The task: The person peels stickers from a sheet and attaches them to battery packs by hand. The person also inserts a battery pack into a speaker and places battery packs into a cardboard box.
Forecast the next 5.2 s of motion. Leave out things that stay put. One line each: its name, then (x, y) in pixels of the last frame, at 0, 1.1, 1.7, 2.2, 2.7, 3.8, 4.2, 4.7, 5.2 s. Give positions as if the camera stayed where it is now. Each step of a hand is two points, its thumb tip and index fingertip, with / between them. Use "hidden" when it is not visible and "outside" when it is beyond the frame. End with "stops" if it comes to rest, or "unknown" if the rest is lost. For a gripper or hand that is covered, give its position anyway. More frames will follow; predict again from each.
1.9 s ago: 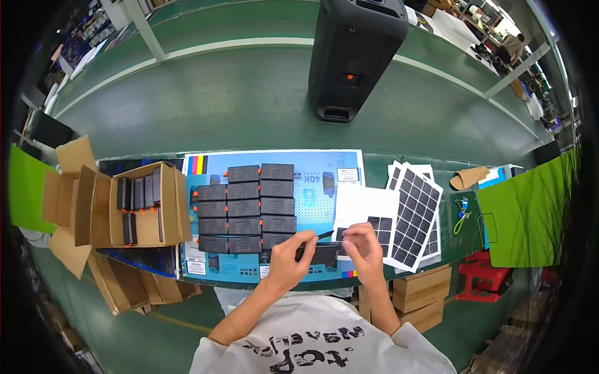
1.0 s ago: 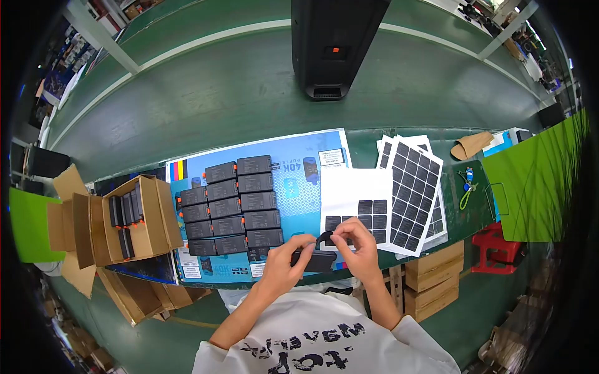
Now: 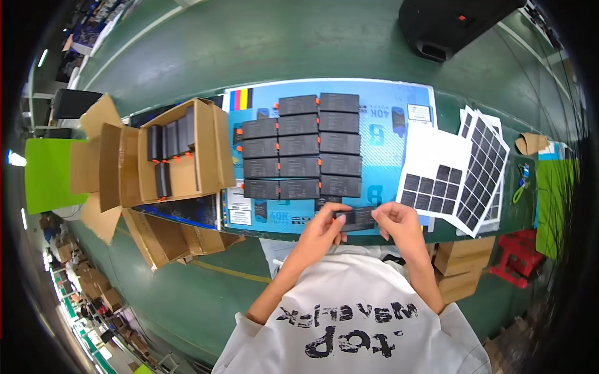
black battery pack with orange tab: (355, 220) (354, 220) (353, 220) (353, 221) (352, 220) (353, 220) (353, 220) (352, 227) (384, 166)
black label sticker: (363, 217) (356, 219) (356, 220) (355, 221) (355, 221) (355, 220) (355, 221) (356, 226) (388, 166)
left hand: (344, 218)/(349, 209) (342, 216)/(348, 211) (342, 216)/(348, 211) (342, 216)/(349, 211) (341, 216)/(348, 210) (341, 216)/(349, 210) (342, 216)/(349, 210) (346, 226)/(346, 212) (310, 210)/(302, 190)
right hand: (375, 211)/(375, 216) (364, 218)/(365, 222) (365, 219)/(365, 224) (364, 220)/(364, 224) (363, 223)/(364, 223) (363, 221)/(365, 223) (362, 221)/(364, 223) (361, 224)/(376, 216) (381, 168)/(387, 164)

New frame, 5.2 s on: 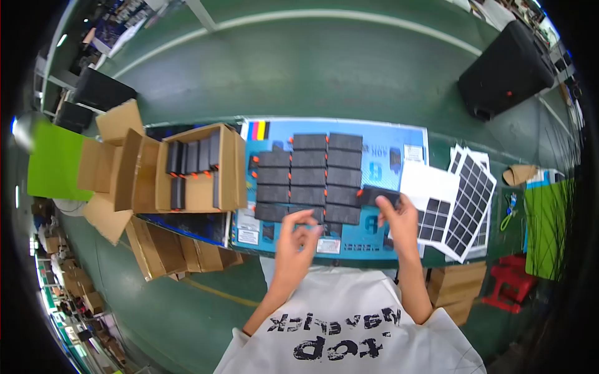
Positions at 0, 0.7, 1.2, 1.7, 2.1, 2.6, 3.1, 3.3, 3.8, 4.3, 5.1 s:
black battery pack with orange tab: (381, 197) (379, 145) stops
black battery pack with orange tab: (178, 194) (179, 184) (181, 187) (171, 189) (366, 243) (419, 208) (418, 204) (419, 205) (419, 206) (420, 203) (422, 208)
black label sticker: (384, 197) (381, 145) (375, 144) stops
left hand: (317, 231)/(311, 213) (190, 193)/(167, 171) (185, 199)/(168, 162) (177, 195)/(162, 177) (369, 243)/(374, 230) (422, 212)/(423, 199) (422, 207)/(422, 196) (423, 207)/(423, 195) (423, 209)/(424, 196) (424, 205)/(425, 192) (422, 191)/(426, 176)
right hand: (378, 199)/(384, 197) (377, 144)/(390, 139) (410, 165)/(415, 157) (438, 213)/(458, 188) (434, 211)/(446, 193) (433, 211)/(441, 197) (436, 210)/(440, 200) (437, 210)/(440, 201) (436, 211)/(441, 198) (433, 212)/(439, 205) (454, 235)/(461, 231)

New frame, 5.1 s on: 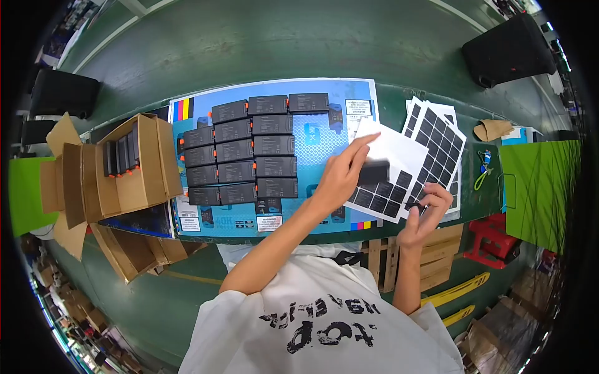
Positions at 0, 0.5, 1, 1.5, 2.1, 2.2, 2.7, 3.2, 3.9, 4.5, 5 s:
black battery pack with orange tab: (372, 173) (317, 227) (298, 225) (292, 230) (285, 248) (265, 261) (278, 222) (279, 219) (280, 220) stops
black label sticker: (415, 206) (334, 208) (309, 201) (301, 199) (305, 212) (322, 210) (287, 220) stops
left hand: (368, 154)/(372, 135) (321, 205)/(316, 192) (299, 202)/(296, 198) (286, 198)/(287, 199) (279, 221)/(279, 215) (258, 231)/(258, 225) (277, 240)/(272, 212) (276, 232)/(272, 209) (276, 233)/(274, 209) (276, 234)/(274, 210) (278, 229)/(277, 212)
right hand: (414, 205)/(423, 200) (336, 214)/(342, 203) (351, 194)/(352, 186) (315, 204)/(318, 205) (320, 210)/(325, 211) (332, 211)/(336, 212) (295, 219)/(296, 223) (293, 219)/(296, 222) (291, 221)/(294, 222) (291, 220)/(295, 223) (294, 222)/(311, 214)

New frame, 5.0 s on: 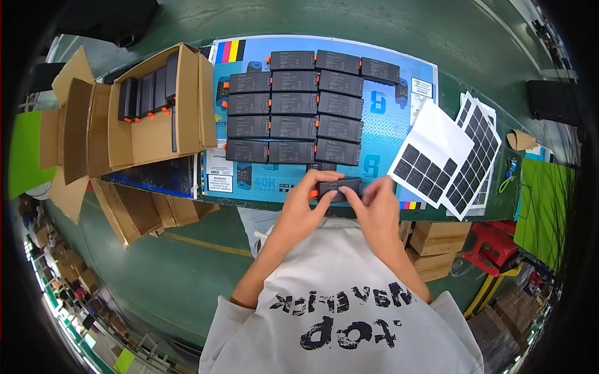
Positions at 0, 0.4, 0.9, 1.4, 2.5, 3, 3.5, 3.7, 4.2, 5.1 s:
black battery pack with orange tab: (339, 190) (367, 167) (384, 92) stops
partly used white sticker sheet: (431, 152) (431, 152) (431, 152) (431, 152) (431, 152) (431, 152) (430, 159) (430, 162) stops
black label sticker: (340, 190) (367, 167) (384, 92) stops
left hand: (334, 198)/(336, 178) (336, 195)/(341, 178) (370, 352)/(399, 343) (309, 238)/(337, 219) (163, 110)/(142, 96) stops
right hand: (350, 192)/(368, 186) (376, 163)/(374, 161) (395, 91)/(394, 97) (435, 136)/(435, 129) (449, 171)/(458, 159) (450, 170)/(456, 161) (446, 171)/(453, 155) (447, 172)/(454, 160) (447, 172)/(456, 165) (447, 173)/(454, 166)

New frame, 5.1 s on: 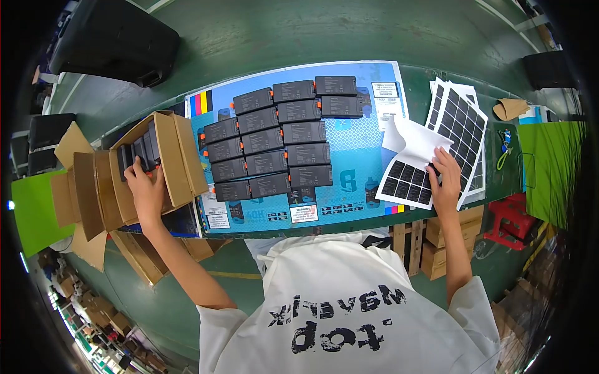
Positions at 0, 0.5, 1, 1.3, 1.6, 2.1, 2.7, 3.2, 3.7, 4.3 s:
partly used white sticker sheet: (414, 163) (412, 163) (412, 163) (412, 159) (413, 161) (409, 154) stops
black label sticker: hidden hidden hidden hidden hidden (444, 166) (396, 131) (318, 87) (191, 101) (197, 99)
right hand: (431, 168)/(435, 160) (432, 168)/(436, 157) (434, 169)/(436, 159) (434, 169)/(437, 161) (436, 177)/(442, 174) (440, 177)/(452, 166) (402, 181)/(405, 160) (307, 151)/(319, 98) (224, 135)/(194, 103) (227, 132)/(197, 101)

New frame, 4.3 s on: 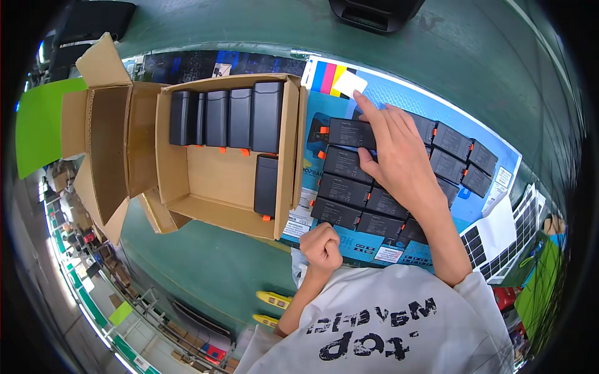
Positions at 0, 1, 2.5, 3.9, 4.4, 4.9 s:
black battery pack with orange tab: (352, 133) (393, 259) (492, 21) hidden hidden hidden
black label sticker: (350, 84) (415, 191) (526, 228) (467, 251) (458, 245) (480, 229)
left hand: (331, 237)/(332, 243) (368, 259)/(376, 229) (479, 28)/(447, 12) (466, 246)/(464, 242) (451, 243)/(454, 235) (265, 161)/(261, 126)
right hand: (369, 150)/(358, 95) (410, 262)/(438, 219) (526, 234)/(533, 225) (484, 265)/(490, 249) (460, 252)/(461, 249) (480, 244)/(481, 243)

